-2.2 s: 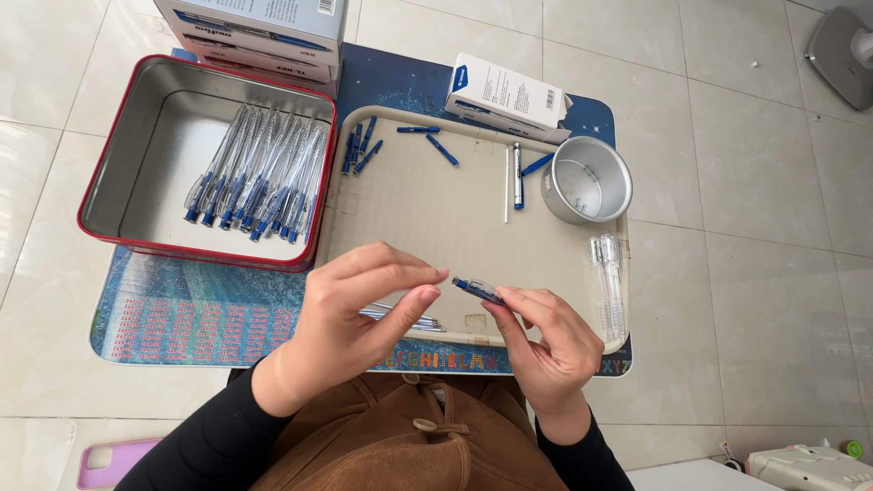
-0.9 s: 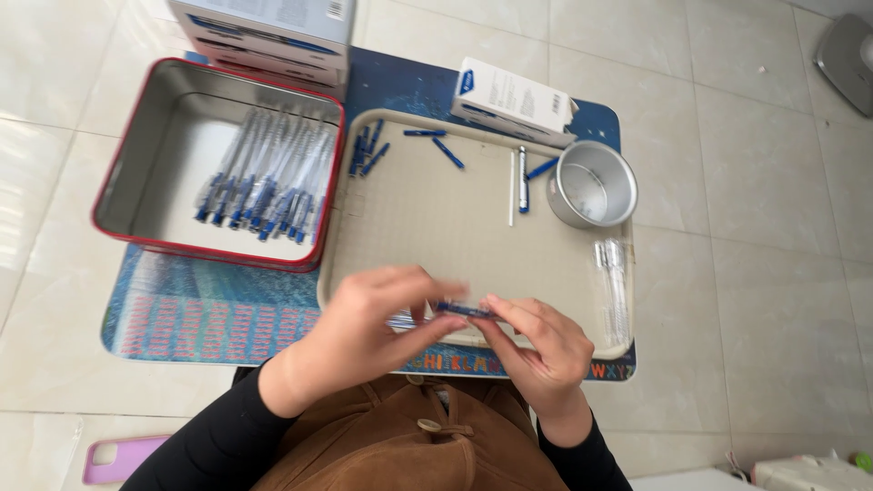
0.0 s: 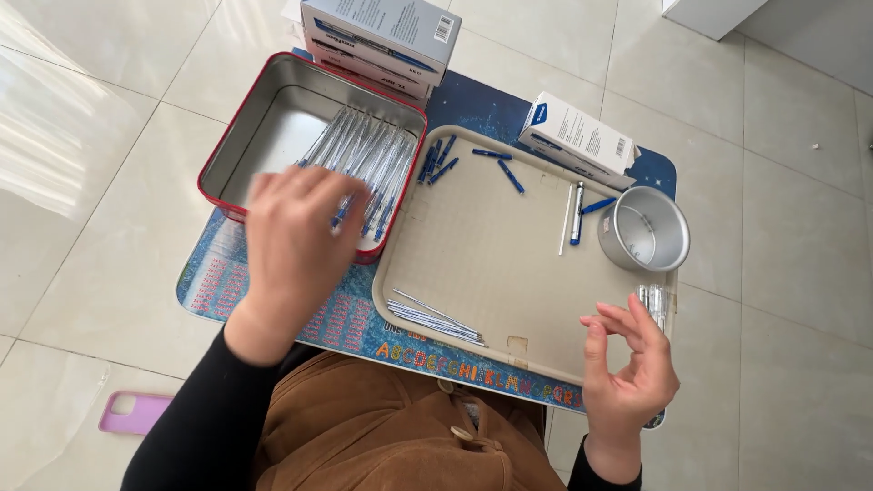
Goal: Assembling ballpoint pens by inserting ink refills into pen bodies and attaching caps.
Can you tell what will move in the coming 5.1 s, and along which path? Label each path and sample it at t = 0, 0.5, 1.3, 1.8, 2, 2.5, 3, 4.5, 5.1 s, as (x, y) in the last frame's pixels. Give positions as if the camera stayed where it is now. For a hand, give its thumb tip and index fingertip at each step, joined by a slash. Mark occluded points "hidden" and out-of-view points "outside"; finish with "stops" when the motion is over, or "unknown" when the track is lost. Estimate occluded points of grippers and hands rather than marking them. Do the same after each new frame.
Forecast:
thin ink refill: hidden hidden (481, 269) (486, 276) (487, 275) (490, 281) (493, 287) (509, 311) (471, 261)
left hand: (360, 197)/(359, 195) (429, 298)/(439, 293) (457, 274)/(459, 277) (459, 279)/(464, 282) (457, 278)/(464, 282) (459, 282)/(466, 286) (461, 291)/(470, 293) (486, 316)/(488, 311) (459, 268)/(472, 264)
right hand: (593, 327)/(629, 301) (623, 323)/(637, 302) (639, 223)/(641, 214) (639, 228)/(641, 215) (652, 225)/(647, 217) (640, 228)/(640, 221) (632, 231)/(633, 221) (535, 337)/(543, 290) (673, 277)/(675, 273)

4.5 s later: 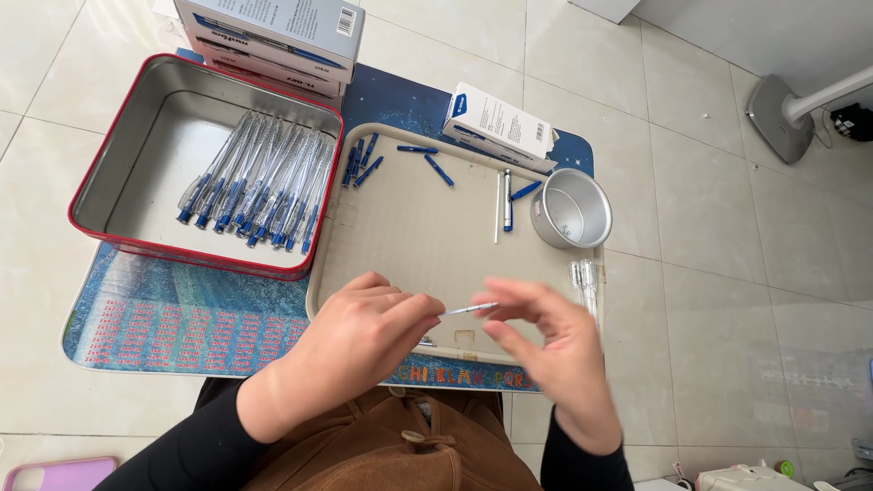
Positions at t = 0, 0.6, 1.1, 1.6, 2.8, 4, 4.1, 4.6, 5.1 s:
thin ink refill: (453, 312) (410, 267) (414, 264) (413, 264) (435, 279) hidden hidden hidden hidden
clear pen barrel: hidden hidden hidden (541, 293) (500, 293) (509, 297) (504, 299) (495, 295) (493, 288)
blue pen cap: (368, 170) (368, 170) (368, 170) (368, 170) (368, 170) hidden hidden (390, 192) (410, 227)
left hand: (431, 320)/(432, 315) (399, 275)/(412, 270) (406, 272)/(416, 267) (403, 270)/(416, 265) (407, 269)/(417, 272) (388, 203)/(390, 195) (387, 199)/(384, 191) (385, 212)/(387, 204) (383, 241)/(397, 226)
right hand: (482, 334)/(484, 286) (601, 256)/(602, 252) (567, 295)/(580, 298) (540, 303)/(545, 301) (498, 298)/(494, 286) (496, 307)/(501, 287) (489, 305)/(496, 287) (485, 304)/(490, 286) (487, 291)/(486, 278)

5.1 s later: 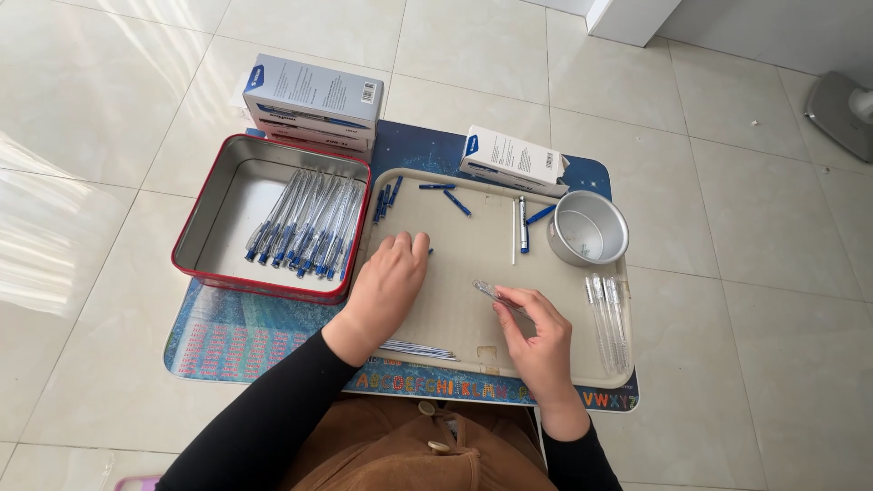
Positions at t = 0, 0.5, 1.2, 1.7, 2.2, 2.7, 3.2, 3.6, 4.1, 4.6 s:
clear pen barrel: (501, 299) (496, 298) (489, 303) (491, 307) (489, 310) (445, 273) hidden hidden hidden hidden
blue pen cap: (428, 251) (455, 279) (459, 292) (467, 295) (474, 303) (420, 267) hidden hidden hidden hidden
left hand: (404, 265)/(414, 250) (434, 279)/(447, 276) (438, 287)/(449, 286) (443, 290)/(444, 287) (452, 300)/(458, 285) (398, 269)/(400, 268) (294, 234)/(287, 234) (401, 319)/(402, 318) (419, 339)/(410, 335) (419, 281)/(417, 283)
right hand: (495, 302)/(493, 290) (493, 304)/(489, 291) (487, 304)/(478, 292) (487, 310)/(481, 292) (488, 312)/(481, 300) (477, 324)/(507, 271) (491, 309)/(490, 295) (500, 301)/(495, 289) (493, 298)/(486, 293) (600, 239)/(594, 232)

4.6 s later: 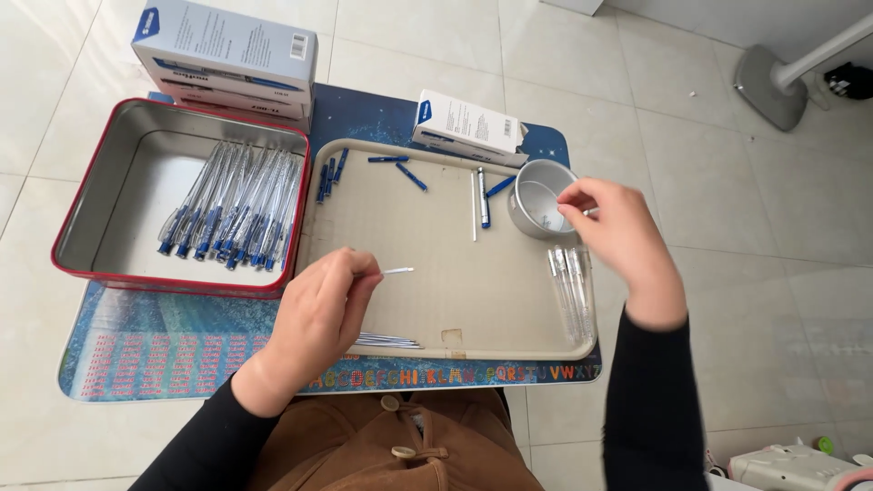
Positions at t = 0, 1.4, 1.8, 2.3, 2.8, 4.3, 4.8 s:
thin ink refill: (387, 271) (448, 320) (444, 310) (437, 314) (432, 311) (417, 306) (425, 312)
small metal spring: hidden (501, 299) (485, 299) (455, 310) (451, 308) hidden hidden
left hand: (378, 272)/(376, 275) (431, 327)/(440, 314) (425, 320)/(434, 307) (427, 319)/(434, 312) (421, 317)/(426, 310) (395, 317)/(416, 298) (397, 323)/(419, 301)
right hand: (567, 212)/(561, 206) (513, 305)/(506, 293) (497, 306)/(491, 293) (516, 299)/(521, 264) (540, 283)/(557, 295) (480, 332)/(473, 307) (479, 336)/(472, 318)

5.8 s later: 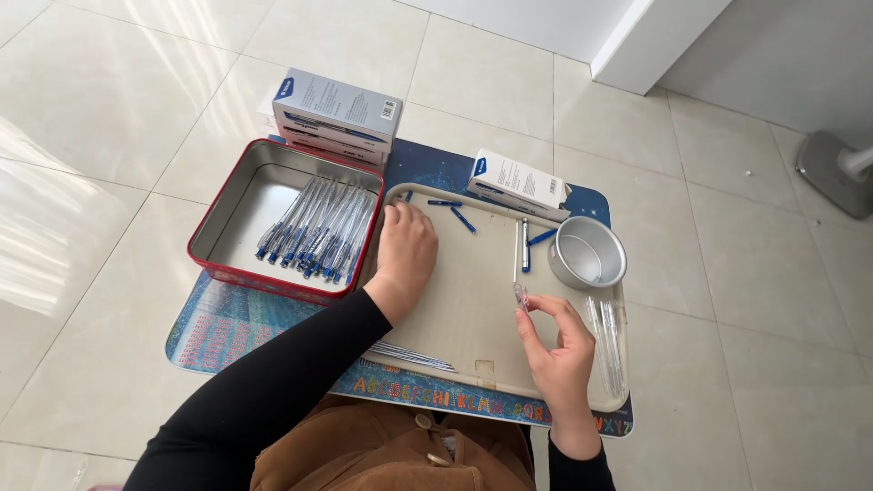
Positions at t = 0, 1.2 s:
left hand: (423, 232)/(409, 209) (464, 282)/(475, 277)
right hand: (518, 317)/(521, 302) (510, 303)/(504, 287)

